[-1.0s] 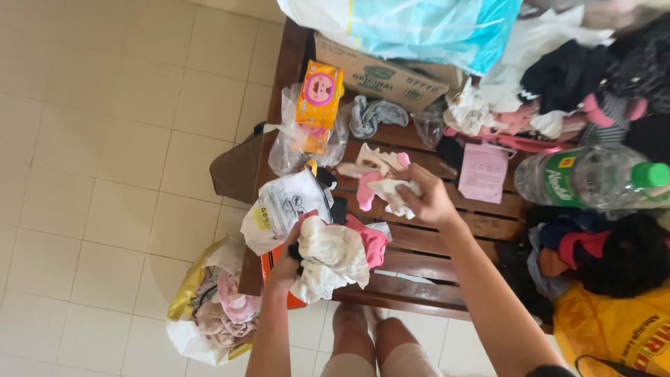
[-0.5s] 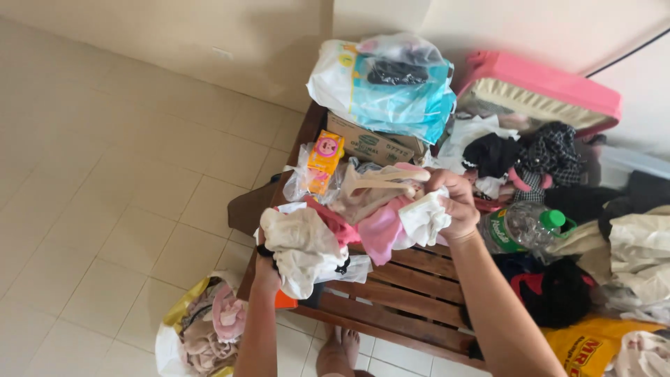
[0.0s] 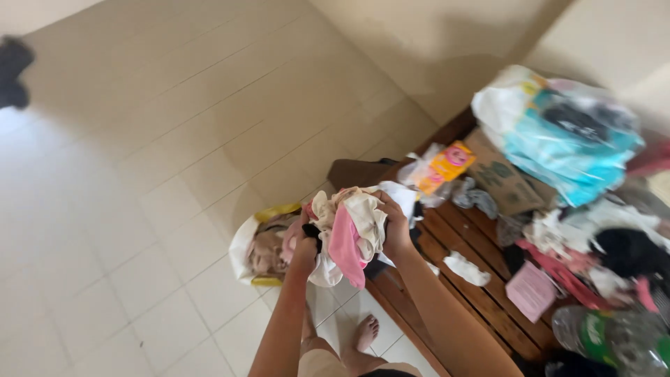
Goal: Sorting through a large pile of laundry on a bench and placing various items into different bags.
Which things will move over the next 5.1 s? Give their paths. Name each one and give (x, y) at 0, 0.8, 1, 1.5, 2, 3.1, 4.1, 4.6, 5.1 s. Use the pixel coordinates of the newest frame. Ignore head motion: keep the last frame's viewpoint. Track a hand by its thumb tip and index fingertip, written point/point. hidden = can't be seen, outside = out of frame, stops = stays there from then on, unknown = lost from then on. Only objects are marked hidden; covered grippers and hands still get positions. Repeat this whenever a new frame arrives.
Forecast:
bundle of white and pink clothes: (345, 232) (277, 240) (278, 241) (289, 232) stops
grey crumpled garment: (474, 197) (474, 197) (474, 197) (474, 197) (474, 197) (474, 197) (459, 213) (478, 235) (474, 255)
small black sock: (416, 199) (416, 199) (416, 199) (416, 199) (416, 199) (414, 196) (420, 211) (423, 207) (448, 222)
small black rolled sock: hidden (408, 247) (408, 247) (408, 247) (408, 247) (447, 204) hidden hidden hidden
black cloth: (514, 258) (514, 258) (514, 258) (514, 258) (514, 258) (514, 258) (514, 258) (507, 244) (493, 261)
left hand: (319, 238)/(305, 207) (242, 251)/(234, 229) (239, 249)/(235, 230) (271, 236)/(275, 230) (373, 256)/(381, 249) (407, 214)/(406, 212) (413, 230)/(418, 227) (413, 217)/(424, 212) (440, 225)/(443, 219)
right hand: (376, 204)/(371, 202) (266, 230)/(270, 225) (272, 229)/(276, 224) (302, 226)/(305, 227) (392, 259)/(395, 257) (451, 208)/(448, 198) (458, 233)/(464, 221) (501, 253)/(519, 247) (492, 278)/(495, 274)

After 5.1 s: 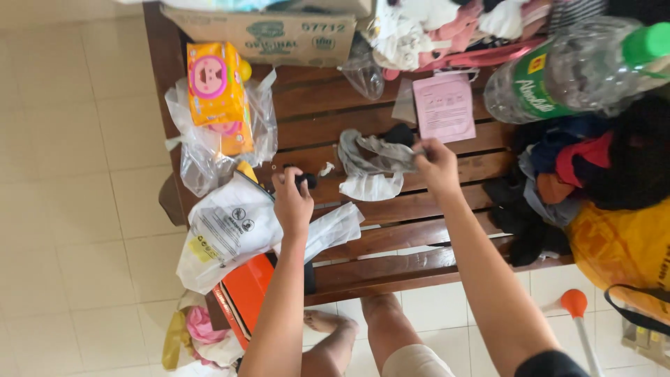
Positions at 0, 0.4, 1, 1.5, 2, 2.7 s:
grey crumpled garment: (375, 154) (553, 211) (563, 227) stops
small black sock: (305, 181) (358, 218) (306, 324) outside outside outside
black cloth: (399, 136) (607, 192) hidden hidden hidden hidden
left hand: (306, 181)/(299, 174) (352, 207)/(351, 202) (277, 283)/(279, 262) outside outside outside
right hand: (417, 157)/(415, 149) (595, 212)/(609, 203) (336, 298)/(319, 280) outside outside outside

